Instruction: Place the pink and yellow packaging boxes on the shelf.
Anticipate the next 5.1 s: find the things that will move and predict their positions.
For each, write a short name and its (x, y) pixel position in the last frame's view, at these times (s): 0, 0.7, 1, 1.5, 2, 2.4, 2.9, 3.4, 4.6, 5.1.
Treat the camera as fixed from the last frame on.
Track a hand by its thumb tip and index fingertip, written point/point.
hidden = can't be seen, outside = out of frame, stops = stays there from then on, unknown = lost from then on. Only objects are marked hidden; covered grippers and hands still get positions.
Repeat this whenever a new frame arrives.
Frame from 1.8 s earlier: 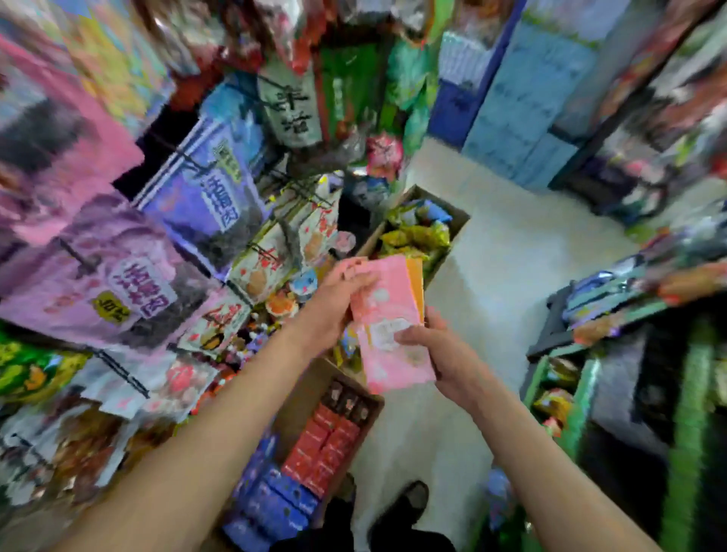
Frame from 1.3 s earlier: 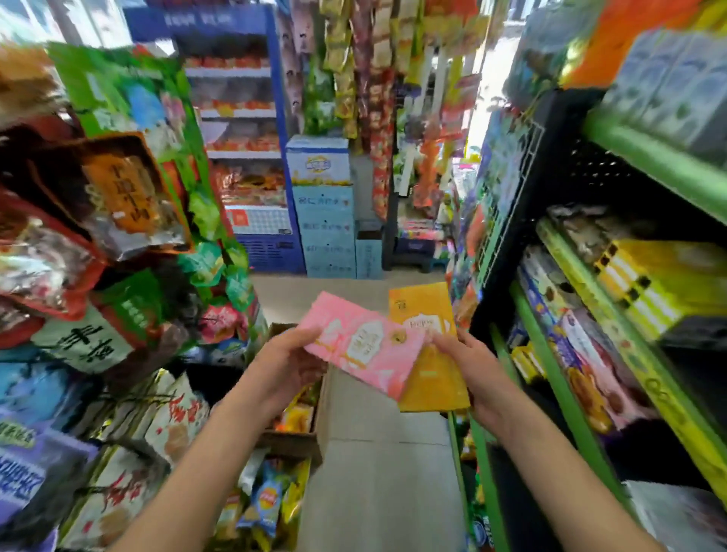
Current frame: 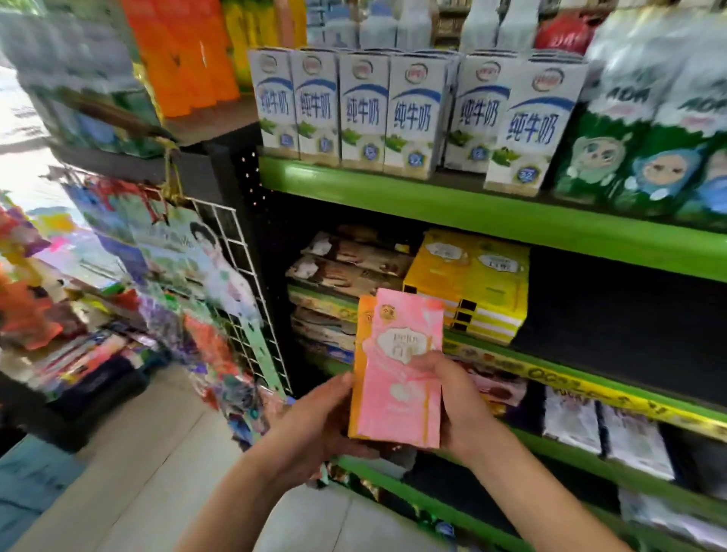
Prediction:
pink Pejoy box: (402, 366) (456, 351) (447, 354) (457, 355) (447, 346) (453, 343) (464, 345) (475, 349) (547, 310) (545, 315)
yellow Pejoy box: (363, 364) (365, 343) (371, 343) (379, 343) (370, 337) (375, 333) (388, 334) (398, 335) (439, 257) (442, 258)
left hand: (360, 373)/(382, 382) (343, 341)/(363, 332) (349, 341)/(368, 331) (355, 340)/(376, 333) (347, 337)/(368, 328) (353, 333)/(373, 323) (364, 332)/(386, 324) (381, 338)/(396, 326) (426, 235)/(417, 230) (428, 245)/(427, 247)
right hand: (400, 371)/(388, 355) (461, 341)/(466, 322) (463, 335)/(465, 316) (477, 347)/(464, 337) (468, 334)/(461, 321) (474, 332)/(467, 315) (484, 335)/(477, 316) (485, 346)/(482, 326) (555, 302)/(558, 292) (539, 312)/(563, 298)

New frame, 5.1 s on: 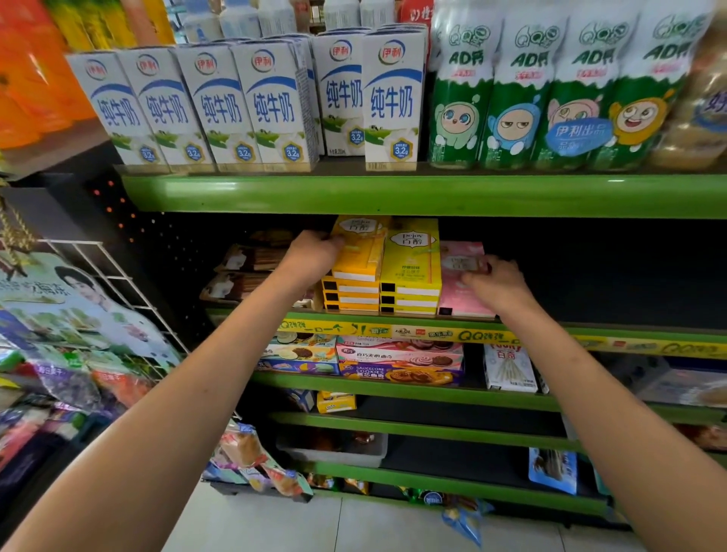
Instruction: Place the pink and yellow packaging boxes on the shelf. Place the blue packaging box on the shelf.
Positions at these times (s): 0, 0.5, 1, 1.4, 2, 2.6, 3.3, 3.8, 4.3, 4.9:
left hand: (340, 236)/(341, 238) (332, 242)/(334, 242) (323, 249)/(329, 245) (333, 242)/(337, 244) (305, 279)/(313, 273) outside outside outside outside outside
right hand: (458, 278)/(477, 260) (457, 278)/(479, 259) (458, 278)/(477, 258) (457, 280)/(477, 261) (464, 291)/(464, 256) outside outside outside outside outside

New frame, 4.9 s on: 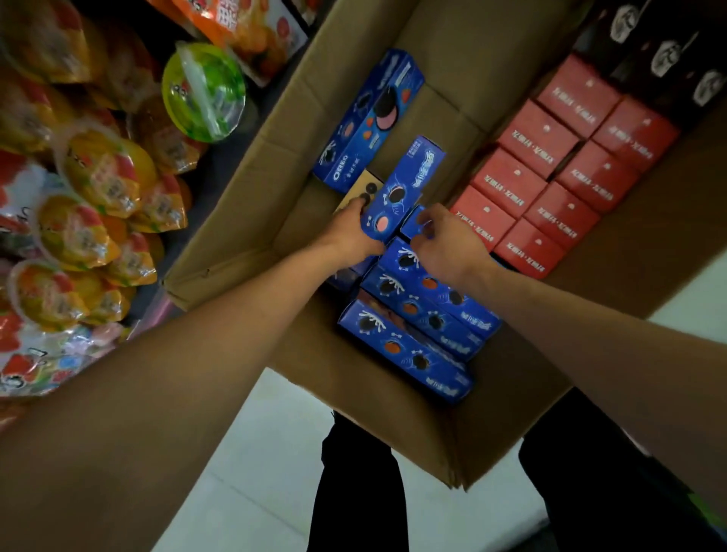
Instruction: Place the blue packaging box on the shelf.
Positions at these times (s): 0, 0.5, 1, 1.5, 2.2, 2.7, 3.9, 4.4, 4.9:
blue strawberry Oreo box: (368, 120) (378, 114) (391, 115) (359, 190) (330, 237) (332, 238) hidden hidden hidden
blue strawberry Oreo box: (392, 205) (380, 223) (380, 223) (379, 224) (356, 260) (357, 265) hidden hidden hidden
left hand: (387, 249)/(367, 205) (359, 167)/(335, 147) (387, 167)/(356, 144) (354, 243)/(334, 228) (346, 181)/(370, 211) (349, 198)/(371, 211) unknown
right hand: (418, 236)/(418, 221) (433, 199)/(440, 171) (434, 196)/(438, 171) (417, 147)/(416, 169) (348, 201)/(358, 217) (356, 226)/(362, 179) unknown

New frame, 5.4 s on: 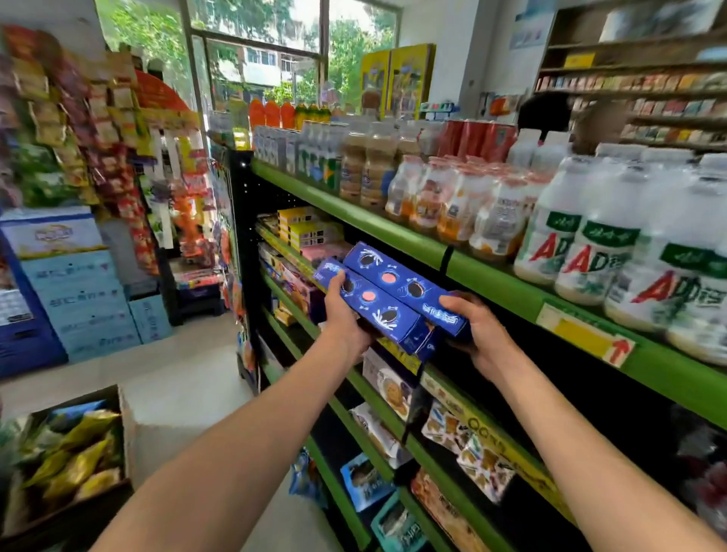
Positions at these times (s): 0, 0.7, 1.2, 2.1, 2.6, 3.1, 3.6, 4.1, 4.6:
blue strawberry Oreo box: (368, 303) (407, 281) (382, 274) (366, 276) (379, 288) (358, 265) (323, 257) (330, 276) (356, 276)
blue strawberry Oreo box: (407, 288) (465, 319) (480, 313) stops
blue and peach Oreo box: (392, 336) (424, 312) (419, 288) stops
left hand: (351, 270)/(374, 276) (398, 265)/(401, 264) (391, 267)/(394, 271) (348, 280)/(379, 259) (344, 287)/(360, 264) (342, 267)/(359, 249) (316, 270)/(316, 252) (307, 258)/(307, 264) (314, 267)/(324, 256)
right hand: (437, 302)/(440, 300) (445, 292)/(461, 295) (366, 295)/(386, 273) (379, 300)/(410, 277) (393, 314)/(411, 289) (373, 295)/(398, 263) (322, 291)/(341, 266) (345, 293)/(353, 271) (384, 285)/(391, 274)

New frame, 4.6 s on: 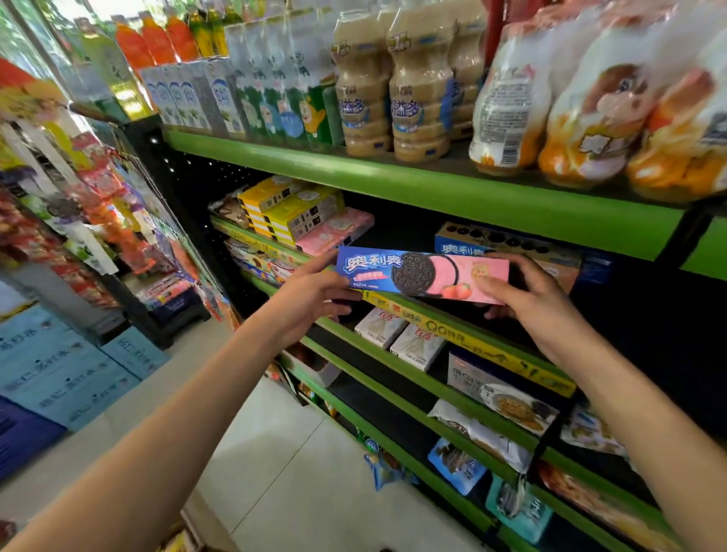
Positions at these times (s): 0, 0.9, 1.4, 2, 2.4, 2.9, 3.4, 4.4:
blue strawberry Oreo box: (421, 275) (384, 258) (378, 257) (366, 254) (360, 249) (362, 250) (366, 258) (357, 257)
left hand: (349, 282)/(352, 255) (353, 263)/(358, 233) (346, 255)/(352, 227) (337, 256)/(342, 225) (339, 259)/(341, 224) (339, 258)/(342, 223) (336, 263)/(338, 250) (319, 246)/(334, 237)
right hand: (476, 279)/(482, 259) (438, 272)/(465, 250) (439, 276)/(463, 249) (428, 266)/(438, 250) (422, 260)/(431, 248) (431, 259)/(432, 246) (431, 304)/(438, 264) (426, 292)/(432, 255)

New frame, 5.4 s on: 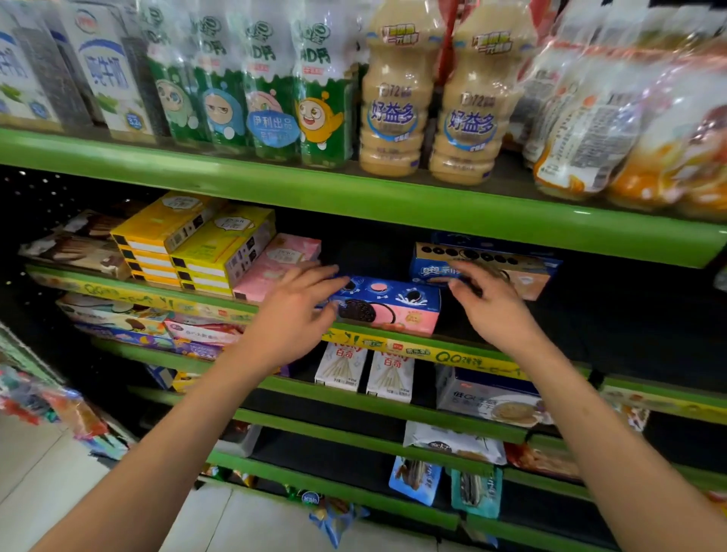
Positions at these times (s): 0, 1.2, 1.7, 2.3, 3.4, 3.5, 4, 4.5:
blue and peach Oreo box: (480, 271) (463, 272) (400, 318) (393, 324) (388, 335) (389, 334) (386, 340) (376, 318)
left hand: (331, 304)/(342, 280) (284, 281)/(294, 262) (300, 297)/(314, 287) (304, 306)/(305, 286) (296, 318)/(300, 297) (296, 318)/(300, 297) (295, 322)/(296, 295) (281, 312)/(285, 279)
right hand: (450, 281)/(441, 263) (514, 286)/(506, 265) (455, 329)/(451, 299) (445, 334)/(443, 305) (443, 345)/(442, 307) (444, 343)/(443, 305) (441, 354)/(440, 312) (445, 345)/(447, 285)

